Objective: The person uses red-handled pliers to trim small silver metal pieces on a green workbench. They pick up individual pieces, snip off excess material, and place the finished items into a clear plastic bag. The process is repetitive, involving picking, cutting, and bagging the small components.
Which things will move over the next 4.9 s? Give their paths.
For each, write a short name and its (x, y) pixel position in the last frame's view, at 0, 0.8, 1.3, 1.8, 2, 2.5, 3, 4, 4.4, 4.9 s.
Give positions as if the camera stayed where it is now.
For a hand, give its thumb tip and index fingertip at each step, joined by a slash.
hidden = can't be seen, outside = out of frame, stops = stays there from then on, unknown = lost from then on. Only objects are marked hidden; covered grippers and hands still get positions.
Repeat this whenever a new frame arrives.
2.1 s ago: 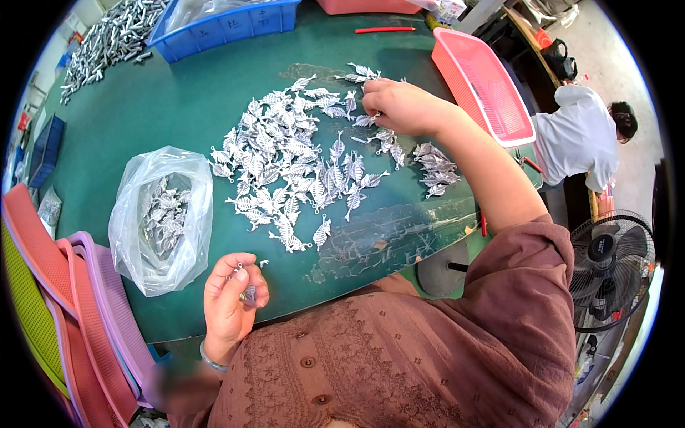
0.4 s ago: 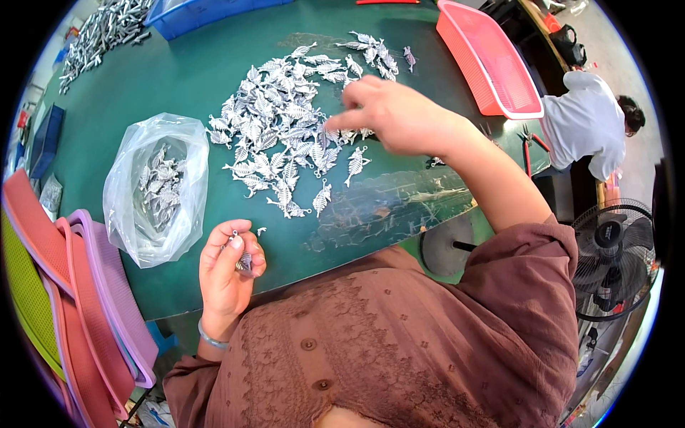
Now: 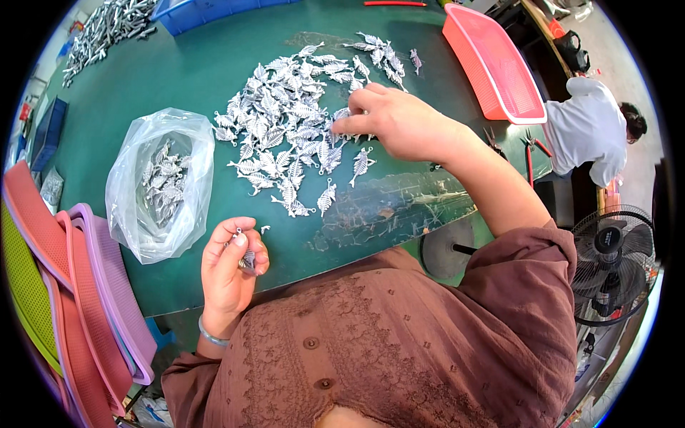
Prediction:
silver leaf pendant: hidden (351, 121) (450, 148) hidden hidden hidden hidden hidden hidden hidden
silver leaf pendant: hidden hidden hidden hidden hidden hidden hidden (342, 96) (453, 130) hidden
right hand: (377, 128)/(345, 125) (352, 126)/(348, 118) (461, 158)/(459, 146) (349, 92)/(299, 89) (371, 65)/(332, 62) (347, 85)/(335, 75) (381, 79)/(386, 73) (357, 95)/(354, 89) (466, 141)/(461, 135) (310, 90)/(259, 95)

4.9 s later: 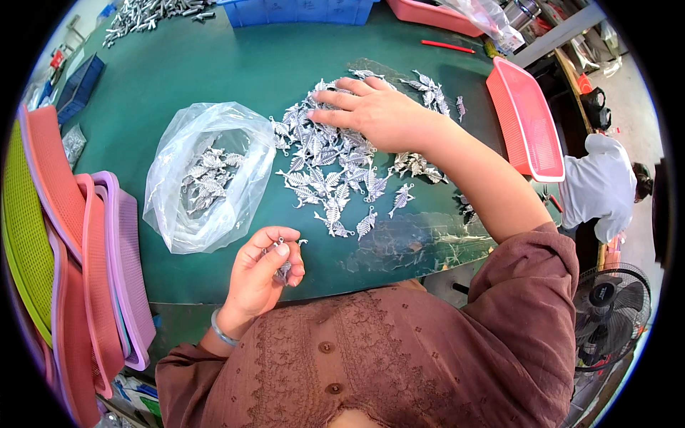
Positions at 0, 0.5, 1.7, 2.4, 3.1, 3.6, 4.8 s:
silver leaf pendant: hidden (316, 88) (311, 92) (323, 75) (477, 178) hidden hidden
right hand: (364, 117)/(317, 111) (399, 109)/(360, 94) (322, 97)/(330, 83) (326, 79)/(337, 74) (479, 181)/(481, 174) (476, 190)/(470, 172) (412, 179)/(373, 171)

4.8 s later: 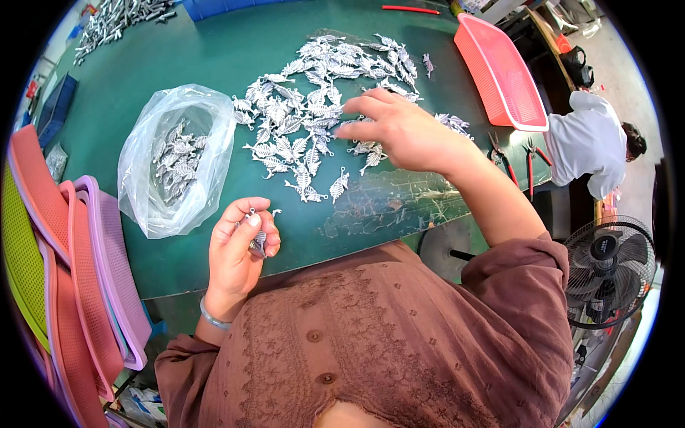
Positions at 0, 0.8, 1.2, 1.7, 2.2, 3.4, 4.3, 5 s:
silver leaf pendant: (321, 144) (321, 144) (318, 138) (421, 136) hidden hidden hidden hidden
silver leaf pendant: hidden hidden hidden (305, 176) (305, 176) (321, 173) (342, 138) (325, 131)
right hand: (384, 138)/(342, 134) (353, 140)/(344, 130) (334, 150)/(335, 139) (442, 134)/(446, 132) (475, 140)/(471, 134) (347, 168)/(327, 159) (347, 132)/(349, 136) (336, 135)/(331, 120)

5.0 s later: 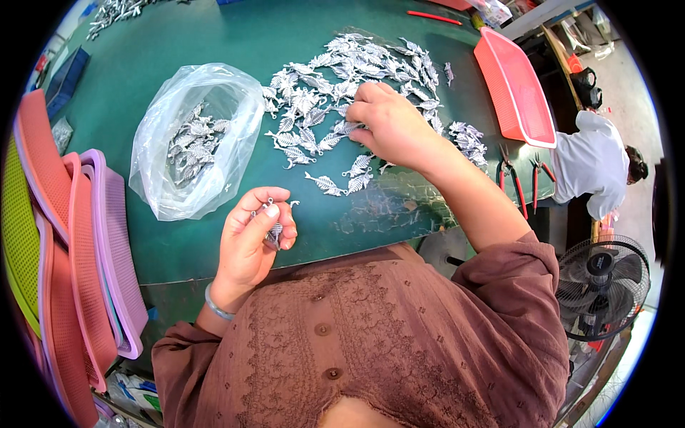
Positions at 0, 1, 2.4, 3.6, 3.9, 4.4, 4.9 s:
silver leaf pendant: (326, 185) (301, 183) (314, 192) (312, 186) (307, 188) (307, 191) (309, 183)
right hand: (358, 132)/(354, 117) (311, 202)/(320, 189) (319, 183)/(320, 180) (318, 176)/(319, 177) (318, 178)/(317, 176) (314, 176)/(313, 179) (313, 165)/(314, 174)

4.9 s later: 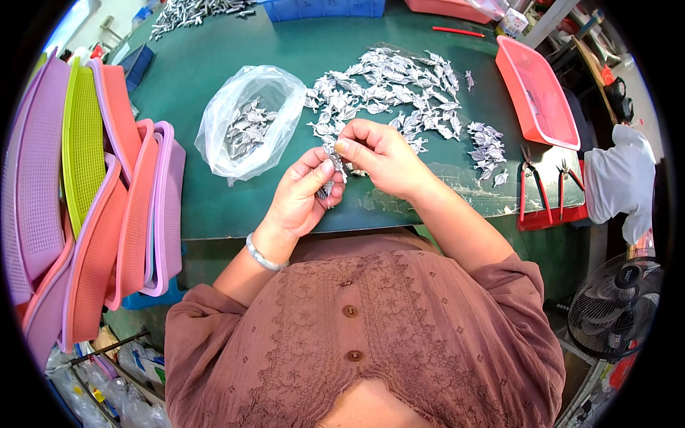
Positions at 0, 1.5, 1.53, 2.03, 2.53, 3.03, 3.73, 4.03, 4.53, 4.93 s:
bunch of silver leaf pendants: (325, 186) (321, 179) (321, 181) (307, 168) (306, 176) (305, 180) (308, 181) (308, 182) (313, 179) (314, 178)
left hand: (324, 159)/(335, 158) (321, 151)/(332, 145) (323, 151)/(333, 145) (330, 164)/(331, 144) (329, 172)/(325, 145) (327, 169)/(329, 165) (328, 170)/(326, 169) (328, 170)/(327, 167) (332, 167)/(330, 169) (334, 168)/(331, 173)
right hand: (338, 145)/(340, 153) (341, 157)/(340, 147) (342, 159)/(339, 147) (347, 163)/(346, 158) (341, 166)/(343, 164) (348, 171)/(351, 167) (348, 173)/(351, 166) (348, 172)/(350, 166) stops

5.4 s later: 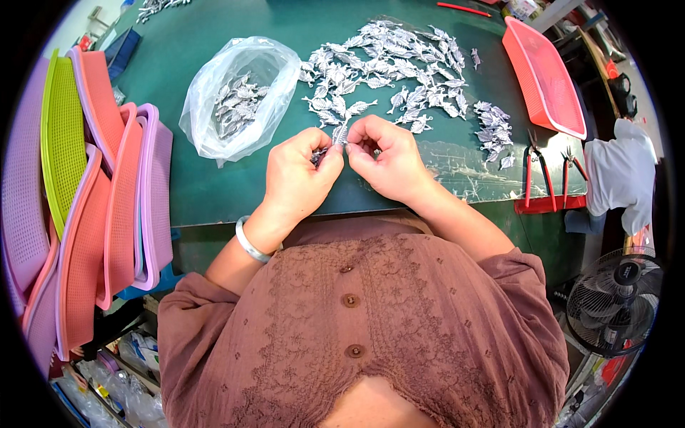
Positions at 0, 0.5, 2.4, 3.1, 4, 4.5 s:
silver leaf pendant: hidden hidden (345, 95) (499, 123) hidden hidden
silver leaf pendant: hidden hidden hidden hidden (410, 78) (493, 115)
right hand: (350, 149)/(351, 144) (353, 154)/(353, 150) (360, 92)/(362, 89) (507, 124)/(509, 118) (426, 80)/(422, 72) (501, 122)/(499, 111)

